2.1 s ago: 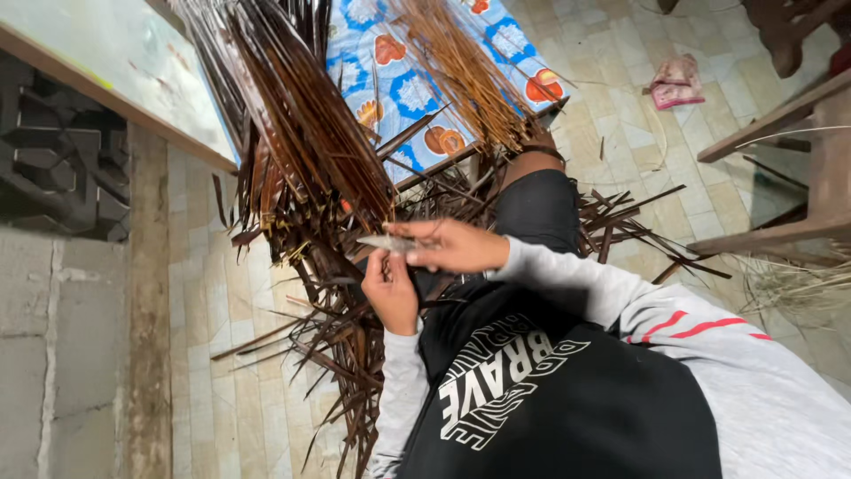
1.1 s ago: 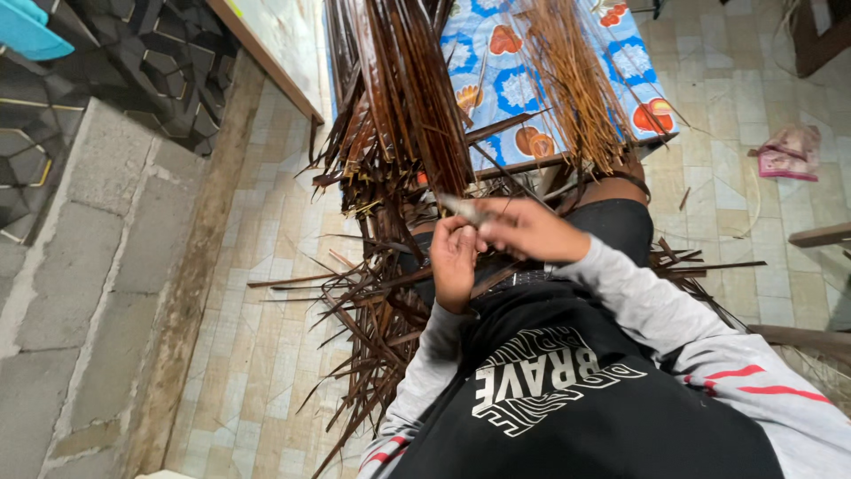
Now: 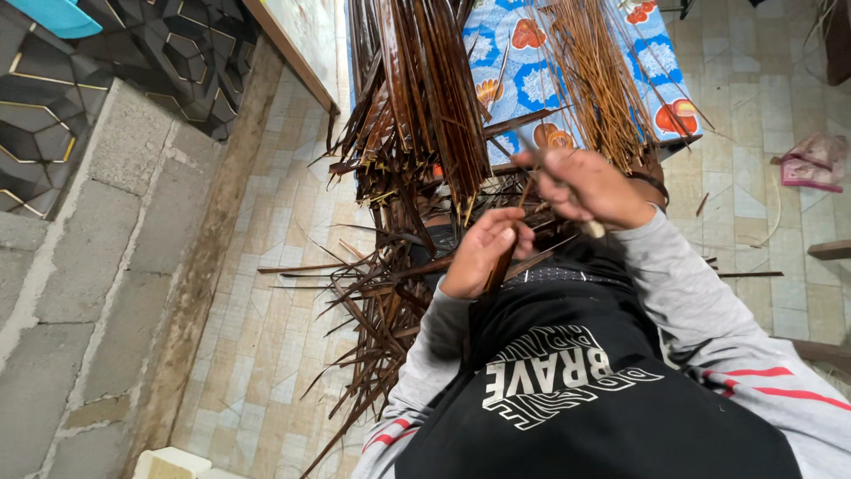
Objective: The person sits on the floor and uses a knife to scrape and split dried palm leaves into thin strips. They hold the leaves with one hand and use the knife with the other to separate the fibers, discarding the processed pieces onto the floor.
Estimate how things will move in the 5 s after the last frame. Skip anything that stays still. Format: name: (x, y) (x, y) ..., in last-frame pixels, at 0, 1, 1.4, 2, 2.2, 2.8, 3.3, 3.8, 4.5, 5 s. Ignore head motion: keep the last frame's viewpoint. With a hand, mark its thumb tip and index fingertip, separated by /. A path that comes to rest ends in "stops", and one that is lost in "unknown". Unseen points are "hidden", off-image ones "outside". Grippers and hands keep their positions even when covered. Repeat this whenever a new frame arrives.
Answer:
knife with pale handle: (551, 178) (526, 190) (530, 196) (532, 209) (534, 207) (538, 194) (536, 239) (522, 249) (564, 213) (537, 170)
dried brown palm leaf: (517, 220) (521, 211) (525, 215) (539, 248) (537, 244) (544, 232) (526, 211) (516, 206) (467, 150) (506, 195)
left hand: (513, 229)/(519, 209) (511, 226)/(518, 199) (514, 227)/(524, 204) (517, 182)/(534, 183) (542, 178)/(551, 185) (535, 162)/(543, 173) (522, 154)/(538, 160) (530, 159)/(535, 166) (492, 147)/(489, 150) (504, 217)/(515, 227)
right hand: (544, 146)/(542, 195) (532, 197)/(530, 198) (530, 208)/(532, 201) (545, 194)/(555, 230) (536, 187)/(551, 227) (552, 190)/(536, 224) (539, 208)/(534, 259) (522, 234)/(529, 263) (574, 189)/(546, 220) (530, 157)/(513, 162)

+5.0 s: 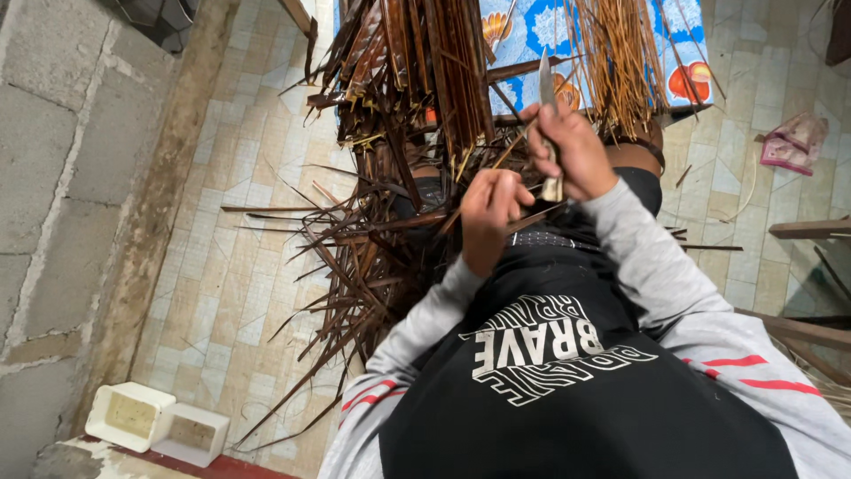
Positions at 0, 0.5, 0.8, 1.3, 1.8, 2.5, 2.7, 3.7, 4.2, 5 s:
knife with pale handle: (549, 122) (578, 109) (556, 127) (523, 162) (577, 107) (549, 151) (590, 115) (554, 157) (517, 185) (537, 144)
dried brown palm leaf: (512, 148) (536, 141) (526, 141) (515, 163) (542, 136) (519, 154) (525, 150) (516, 155) (506, 173) (567, 117)
left hand: (509, 172)/(518, 185) (515, 166)/(521, 146) (508, 154)/(512, 146) (509, 159)/(514, 157) (512, 188)/(521, 190) (503, 184)/(509, 186) (503, 187)/(507, 188) (497, 188)/(500, 185) (492, 180)/(500, 178) (479, 122)/(480, 114)
right hand: (544, 106)/(523, 110) (574, 95)/(564, 109) (567, 105)/(540, 127) (524, 165)/(510, 143) (577, 87)/(561, 78) (531, 145)/(522, 124) (580, 96)/(569, 75) (541, 148)/(532, 121) (514, 189)/(505, 149) (552, 154)/(542, 143)

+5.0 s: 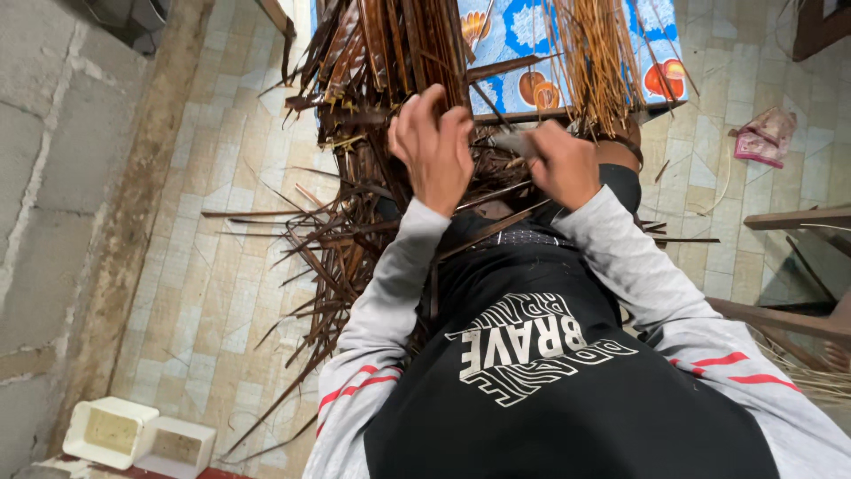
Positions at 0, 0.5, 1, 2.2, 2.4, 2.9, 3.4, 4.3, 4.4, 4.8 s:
knife with pale handle: (523, 144) (607, 62) (567, 65) (502, 139) (501, 143) (501, 143) (513, 152) (542, 114) (553, 117) (581, 88)
dried brown palm leaf: (552, 117) (596, 38) hidden hidden hidden hidden hidden hidden hidden hidden
dried brown palm leaf: hidden hidden (454, 52) outside (484, 5) (550, 18) (527, 8) outside outside outside
left hand: (465, 123)/(465, 115) (457, 131)/(461, 92) (454, 120)/(446, 102) (503, 142)/(507, 129) (497, 150)/(503, 142) (495, 148)/(510, 153) (490, 144)/(495, 161) (509, 162)/(518, 179) (515, 164)/(520, 159) (498, 173)/(512, 169)
right hand: (538, 154)/(528, 144) (597, 73)/(612, 82) (536, 76)/(554, 51) (520, 143)/(510, 119) (509, 148)/(492, 123) (514, 157)/(499, 134) (529, 159)/(510, 134) (535, 143)/(531, 100) (545, 135)/(541, 95) (572, 104)/(568, 94)

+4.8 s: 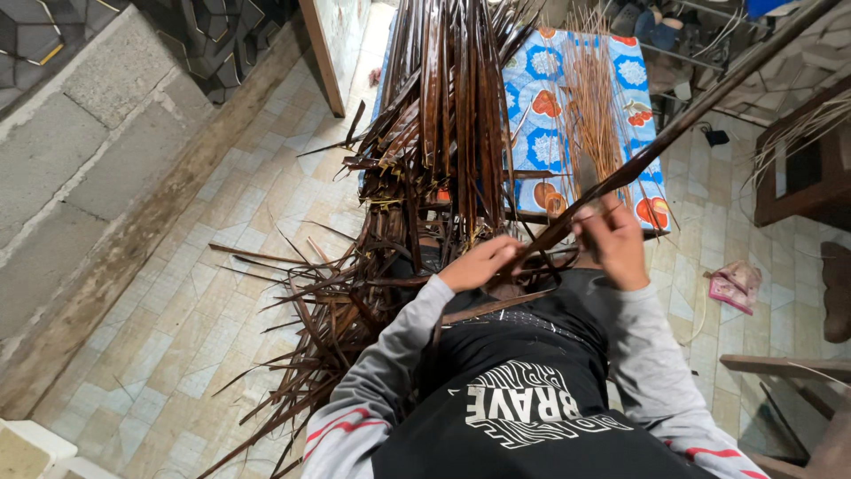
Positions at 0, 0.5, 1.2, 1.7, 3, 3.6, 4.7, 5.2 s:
knife with pale handle: (590, 197) (582, 190) (569, 206) (563, 216) (535, 232) (509, 226) (513, 236) (532, 231)
dried brown palm leaf: (672, 133) (659, 146) (652, 158) (617, 152) (573, 197) (518, 214) (495, 224) (512, 227)
left hand: (514, 251)/(525, 251) (496, 252)/(502, 252) (511, 261)/(511, 246) (512, 264)/(514, 245) (515, 242)/(525, 239) (491, 250)/(492, 249) (476, 222)/(481, 216) (490, 227)/(497, 222)
right hand: (582, 208)/(579, 200) (578, 206)/(579, 188) (567, 222)/(565, 211) (558, 228)/(557, 219) (546, 263)/(531, 231) (512, 238)/(503, 230) (522, 245)/(500, 206) (540, 238)/(523, 196)

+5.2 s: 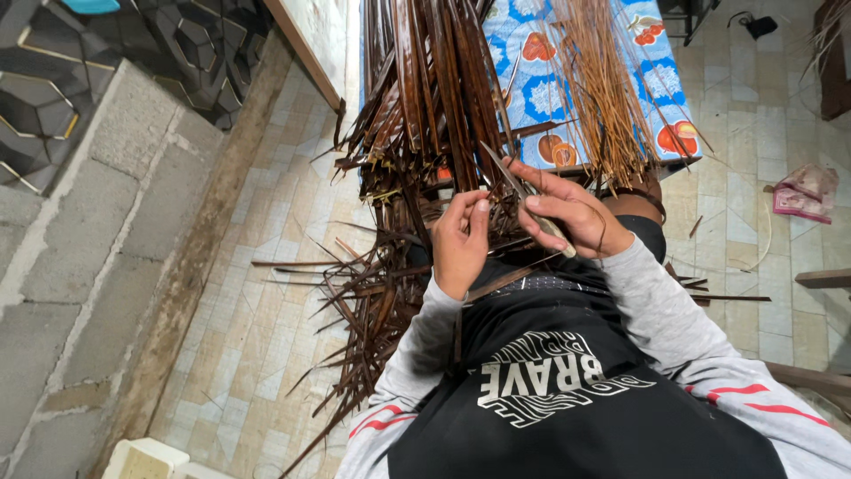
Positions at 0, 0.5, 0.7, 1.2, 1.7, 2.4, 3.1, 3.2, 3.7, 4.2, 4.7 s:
knife with pale handle: (524, 197) (568, 200) (553, 203) (539, 220) (524, 213) (540, 195) (518, 220) (520, 219) (522, 211) (544, 211) (566, 169)
dried brown palm leaf: (503, 197) (513, 199) (512, 197) (507, 211) (597, 105) (531, 220) (558, 95) (562, 84) (561, 95) (572, 89) (575, 108)
left hand: (481, 202)/(487, 195) (482, 209)/(493, 204) (483, 211)/(493, 208) (490, 219)/(496, 213) (500, 227)/(504, 224) (504, 229)/(512, 218) (492, 213)/(506, 212) (496, 214)/(506, 215) (493, 209)/(508, 212) (500, 218)/(515, 221) (508, 236)/(524, 241)
right hand: (533, 203)/(507, 162) (567, 180)/(541, 147) (564, 204)/(534, 170) (536, 217)/(512, 186) (529, 222)/(509, 197) (542, 200)/(524, 170) (524, 230)/(503, 198) (527, 228)/(506, 201) (525, 223)/(506, 192) (544, 204)/(523, 178) (558, 156)/(539, 155)

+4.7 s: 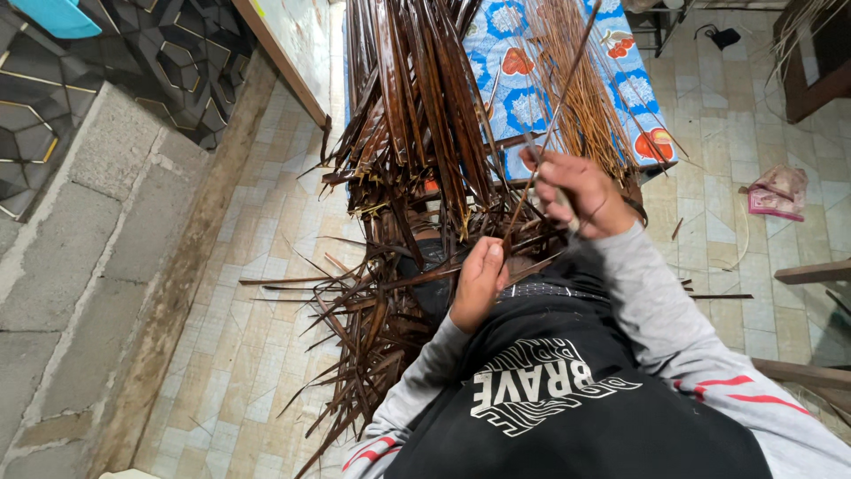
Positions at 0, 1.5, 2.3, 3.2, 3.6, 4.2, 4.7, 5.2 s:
knife with pale handle: (549, 178) (520, 193) (510, 197) (553, 162) (545, 171) (485, 225) (501, 204) (507, 194)
dried brown palm leaf: (555, 120) (539, 132) (527, 168) (533, 218) (530, 238) (482, 234) (489, 234) (502, 221)
left hand: (496, 245)/(512, 250) (494, 241)/(495, 228) (495, 232)/(501, 220) (499, 259)/(503, 250) (498, 253)/(504, 247) (478, 231)/(487, 229) (473, 250)/(483, 247) (491, 235)/(499, 223)
right hand: (540, 166)/(522, 166) (512, 189)/(512, 197) (509, 204)/(510, 213) (547, 157)/(546, 166) (543, 172)/(533, 167) (492, 237)/(473, 215) (500, 206)/(493, 209) (506, 195)/(492, 184)

